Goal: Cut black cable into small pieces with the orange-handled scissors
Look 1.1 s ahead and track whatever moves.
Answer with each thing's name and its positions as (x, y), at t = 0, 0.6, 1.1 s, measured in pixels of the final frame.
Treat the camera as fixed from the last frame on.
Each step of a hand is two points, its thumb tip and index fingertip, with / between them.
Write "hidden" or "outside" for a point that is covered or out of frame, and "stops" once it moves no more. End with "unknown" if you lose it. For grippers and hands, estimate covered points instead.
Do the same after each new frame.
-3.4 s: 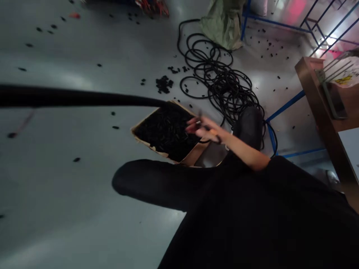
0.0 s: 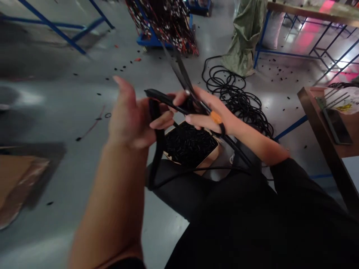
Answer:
orange-handled scissors: (197, 101) (243, 100) hidden
long black cable: (159, 131) (220, 155) (231, 149)
left hand: (124, 68)/(174, 103) (217, 162)/(231, 152) (235, 139)/(238, 146)
right hand: (179, 115)/(171, 95) (227, 102)/(206, 89) unknown

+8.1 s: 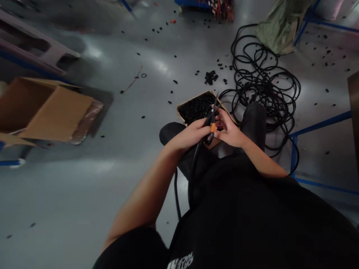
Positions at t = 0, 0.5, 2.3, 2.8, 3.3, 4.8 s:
orange-handled scissors: (213, 120) (227, 134) (236, 125) (214, 108) (217, 118) (209, 115)
long black cable: (199, 148) (212, 159) (209, 163) (182, 105) (207, 128) (203, 116)
left hand: (219, 130)/(210, 129) (230, 141)/(234, 144) (195, 157)/(194, 158) (184, 109)/(182, 89) (211, 129)/(204, 119) (200, 116)/(203, 115)
right hand: (209, 132)/(210, 107) (219, 153)/(219, 128) (236, 120)/(226, 127) (212, 102)/(207, 103) (206, 122)/(213, 115) (202, 119)/(209, 118)

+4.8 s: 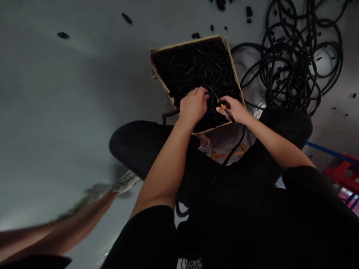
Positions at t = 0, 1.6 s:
orange-handled scissors: (222, 105) (236, 100)
long black cable: (209, 97) (195, 102)
left hand: (205, 98)/(208, 95) (228, 97)/(231, 94)
right hand: (210, 110)/(218, 105) (235, 107)/(234, 97)

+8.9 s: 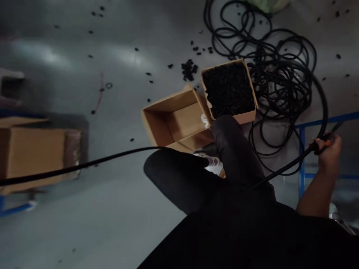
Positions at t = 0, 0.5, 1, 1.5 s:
orange-handled scissors: (327, 140) (243, 100) (195, 126) (209, 147)
long black cable: (112, 157) outside (139, 118) (127, 131)
open cardboard box with white rolls: (178, 122) (178, 122) (174, 118) (187, 129)
right hand: (315, 142)/(329, 136) (227, 107)/(235, 90) (198, 130)/(195, 126) (214, 149)/(210, 146)

